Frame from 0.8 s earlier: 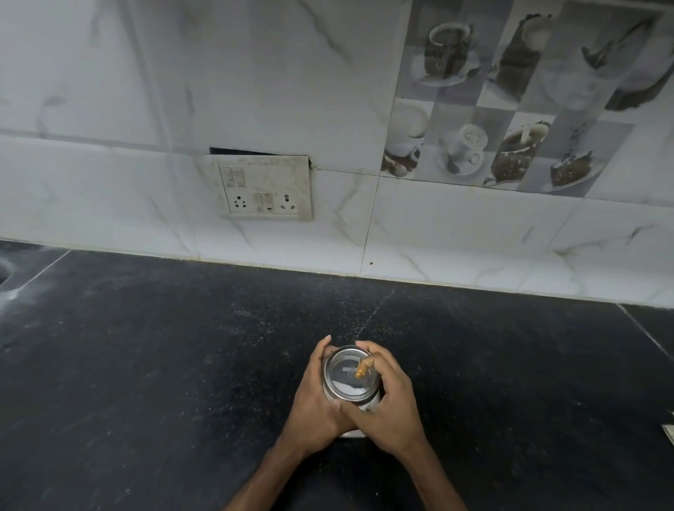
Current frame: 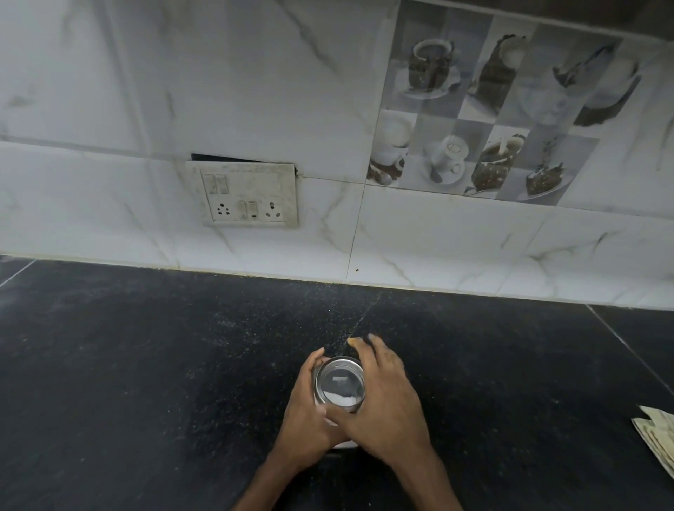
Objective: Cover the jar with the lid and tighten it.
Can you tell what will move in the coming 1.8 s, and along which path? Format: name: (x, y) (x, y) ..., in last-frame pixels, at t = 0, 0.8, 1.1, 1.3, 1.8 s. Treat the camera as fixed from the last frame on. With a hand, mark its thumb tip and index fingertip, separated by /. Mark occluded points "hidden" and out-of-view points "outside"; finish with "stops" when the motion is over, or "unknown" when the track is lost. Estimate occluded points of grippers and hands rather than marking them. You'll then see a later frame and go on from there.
round metal jar lid: (340, 382) (337, 387) (336, 387) (338, 382) (337, 366)
left hand: (370, 426)/(325, 348) (365, 435)/(325, 349) (364, 435)/(326, 348) (364, 436)/(327, 347) (367, 401)/(323, 337)
right hand: (316, 401)/(351, 332) (327, 413)/(320, 353) (335, 418)/(314, 365) (318, 409)/(341, 358) (324, 383)/(331, 331)

